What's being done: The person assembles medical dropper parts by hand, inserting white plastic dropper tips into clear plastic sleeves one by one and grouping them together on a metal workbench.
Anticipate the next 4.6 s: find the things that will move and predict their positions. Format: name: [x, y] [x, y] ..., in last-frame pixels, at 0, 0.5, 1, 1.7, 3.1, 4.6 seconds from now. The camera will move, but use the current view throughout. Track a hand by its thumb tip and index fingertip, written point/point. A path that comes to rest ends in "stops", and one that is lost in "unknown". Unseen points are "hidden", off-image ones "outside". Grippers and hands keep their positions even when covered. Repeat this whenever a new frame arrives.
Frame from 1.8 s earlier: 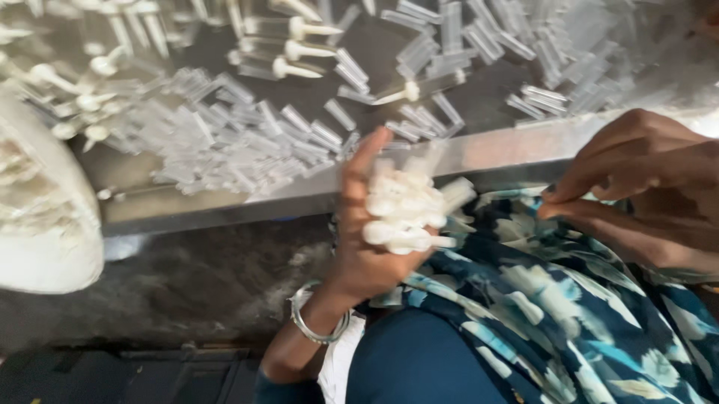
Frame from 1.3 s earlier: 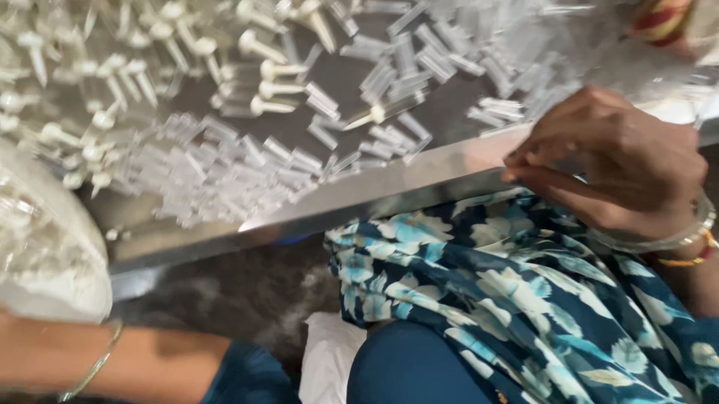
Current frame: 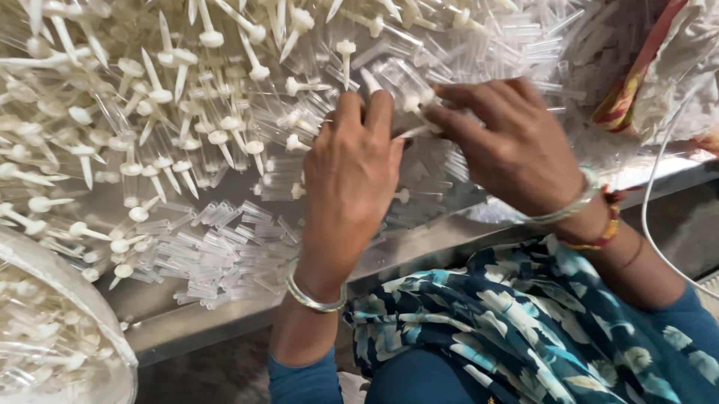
bunch of white-tipped droppers: [371, 95] [339, 76] [342, 98] [401, 131] [396, 85] [352, 94]
left hand: [400, 134]/[387, 108] [358, 93]/[357, 67] [380, 91]/[386, 73] [379, 141]/[384, 140] [409, 84]/[386, 63] [337, 107]/[332, 49]
right hand: [438, 123]/[426, 104] [440, 78]/[428, 46] [418, 121]/[415, 90] [422, 131]/[428, 106] [442, 86]/[476, 66] [471, 77]/[474, 49]

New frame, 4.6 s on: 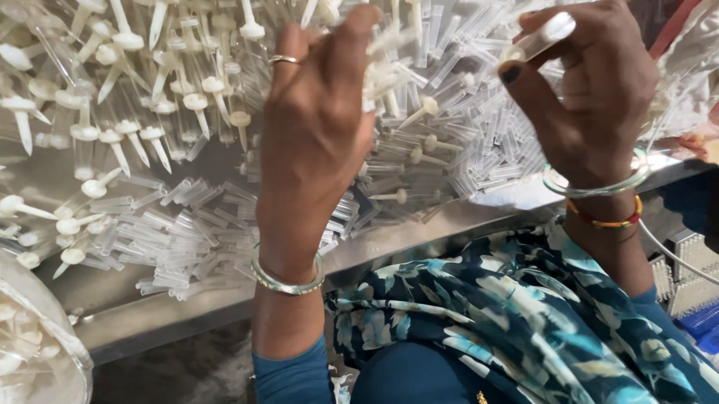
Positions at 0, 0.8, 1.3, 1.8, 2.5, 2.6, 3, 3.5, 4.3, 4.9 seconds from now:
bunch of white-tipped droppers: [376, 65] [357, 47] [339, 52] [438, 68] [378, 49] [401, 45] [472, 76] [417, 64] [410, 67] [430, 72]
left hand: [352, 79]/[369, 7] [379, 69]/outside [360, 73]/outside [388, 83]/[421, 30] [386, 60]/outside [381, 53]/outside [451, 92]/[466, 48] [461, 90]/[435, 41] [445, 101]/[431, 59] [461, 110]/[438, 56]
right hand: [506, 63]/[522, 32] [461, 101]/[459, 78] [414, 111]/[413, 63] [517, 81]/[519, 52] [527, 79]/[511, 57] [527, 78]/[521, 56] [589, 65]/[574, 41] [517, 59]/[514, 50] [436, 144]/[482, 47] [437, 141]/[460, 111]

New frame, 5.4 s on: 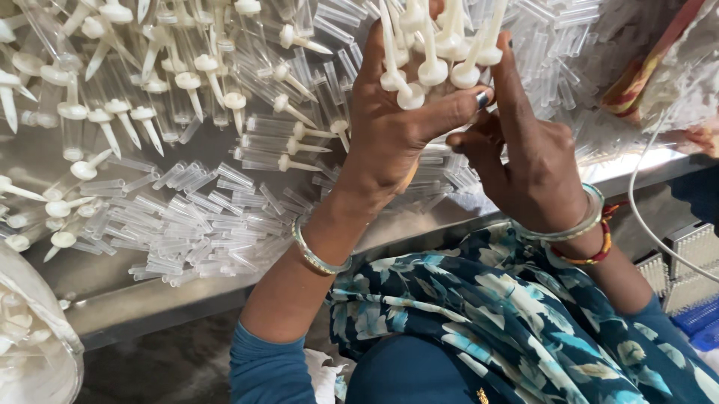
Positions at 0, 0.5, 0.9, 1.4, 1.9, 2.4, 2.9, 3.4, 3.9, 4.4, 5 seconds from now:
bunch of white-tipped droppers: [436, 56] [501, 155] [420, 168] [433, 206] [451, 230] [435, 233] [400, 256] [388, 255] [400, 268] [389, 261] [393, 266]
white-tipped dropper: hidden [578, 75] [533, 175] [491, 214] hidden hidden hidden hidden hidden hidden hidden
clear plastic sleeve: hidden hidden hidden hidden hidden hidden hidden [465, 212] [451, 257] [431, 250] hidden
left hand: [473, 101]/[443, 18] [505, 212]/[509, 123] [452, 210]/[432, 127] [466, 240]/[434, 174] [462, 266]/[441, 181] [452, 264]/[437, 200] [431, 282]/[403, 232] [417, 279]/[387, 228] [426, 293]/[408, 244] [416, 286]/[390, 233] [419, 290]/[396, 239]
right hand: [466, 136]/[512, 53] [625, 81]/[567, 50] [546, 160]/[536, 155] [506, 216]/[495, 172] [506, 239]/[451, 207] [474, 242]/[481, 218] [467, 220]/[463, 215] [487, 225]/[483, 214] [471, 273]/[468, 259] [449, 188]/[456, 172] [477, 277]/[487, 264]

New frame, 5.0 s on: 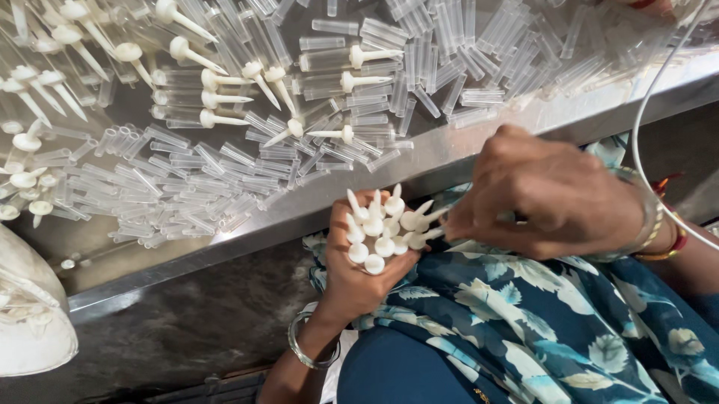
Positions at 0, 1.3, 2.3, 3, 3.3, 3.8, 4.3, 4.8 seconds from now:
bunch of white-tipped droppers: [384, 231] [384, 237] [400, 244] [388, 233] [388, 234] [400, 238] [388, 234] [391, 239]
clear plastic sleeve: [434, 233] [435, 245] [445, 248] hidden hidden hidden hidden hidden
clear plastic sleeve: hidden [438, 201] [438, 227] hidden hidden hidden hidden hidden
clear plastic sleeve: hidden hidden hidden hidden hidden hidden [464, 107] [437, 211]
left hand: [417, 254]/[384, 201] [415, 257]/[384, 207] [422, 261]/[399, 211] [415, 253]/[387, 201] [417, 253]/[388, 200] [421, 258]/[400, 205] [414, 253]/[386, 201] [419, 256]/[392, 204]
right hand: [467, 242]/[473, 227] [470, 215]/[465, 197] [463, 237]/[455, 219] [465, 121]/[470, 113] [478, 249]/[450, 225] [435, 262]/[456, 241] [469, 119]/[476, 101] [469, 210]/[469, 201]

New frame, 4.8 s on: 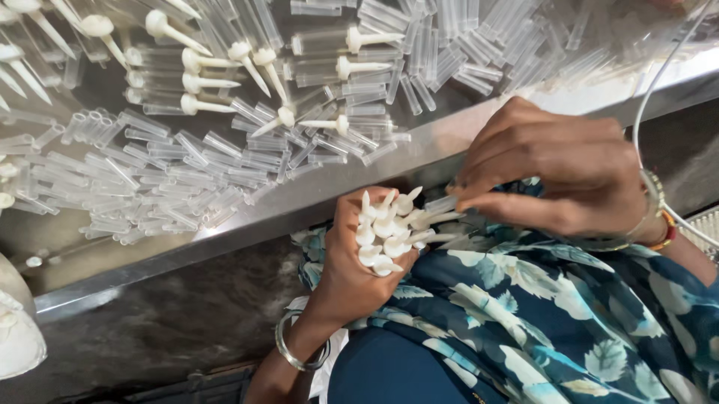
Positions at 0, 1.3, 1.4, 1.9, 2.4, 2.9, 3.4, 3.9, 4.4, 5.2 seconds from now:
bunch of white-tipped droppers: [390, 231] [395, 238] [409, 243] [397, 235] [398, 243] [412, 250] [404, 244] [421, 255] [403, 231] [411, 231]
clear plastic sleeve: hidden [437, 202] [434, 218] [431, 204] hidden hidden hidden hidden hidden hidden
clear plastic sleeve: hidden hidden hidden hidden hidden hidden [420, 189] [417, 225] hidden hidden
left hand: [419, 249]/[391, 194] [416, 257]/[397, 201] [416, 261]/[405, 201] [421, 255]/[400, 199] [414, 263]/[400, 207] [416, 268]/[408, 208] [414, 262]/[401, 199] [406, 270]/[413, 205] [417, 254]/[398, 199] [413, 261]/[406, 183]
right hand: [476, 204]/[477, 194] [468, 208]/[476, 190] [468, 210]/[479, 207] [454, 160]/[457, 154] [479, 214]/[464, 194] [454, 205]/[458, 201] [453, 185]/[444, 171] [444, 231]/[441, 222] [430, 112]/[428, 96] [464, 216]/[455, 212]

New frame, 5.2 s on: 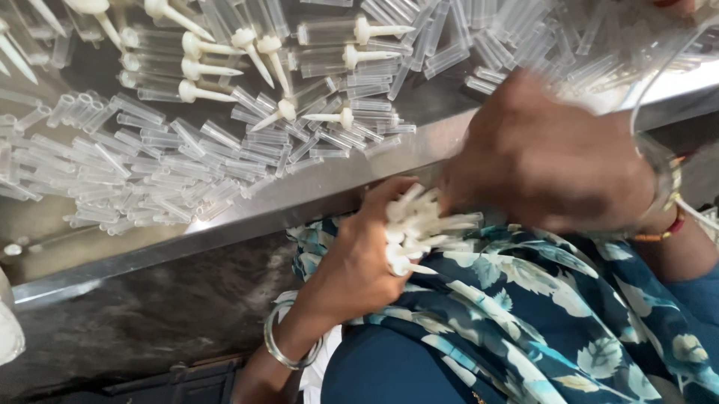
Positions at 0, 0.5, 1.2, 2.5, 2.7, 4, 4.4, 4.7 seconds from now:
bunch of white-tipped droppers: [413, 229] [404, 227] [403, 226] [407, 221] [404, 221] [410, 216] stops
left hand: [414, 259]/[410, 180] [420, 252]/[397, 177] [422, 254]/[396, 177] [414, 248]/[374, 140] [417, 251]/[369, 141] [445, 256]/[363, 140] [426, 239]/[355, 134] [420, 242]/[354, 137]
right hand: [473, 216]/[464, 212] [473, 75]/[437, 51] [486, 215]/[473, 189] [459, 250]/[434, 231] [462, 243]/[467, 223] [434, 278]/[434, 247] [450, 115]/[470, 82] [476, 155]/[467, 129]

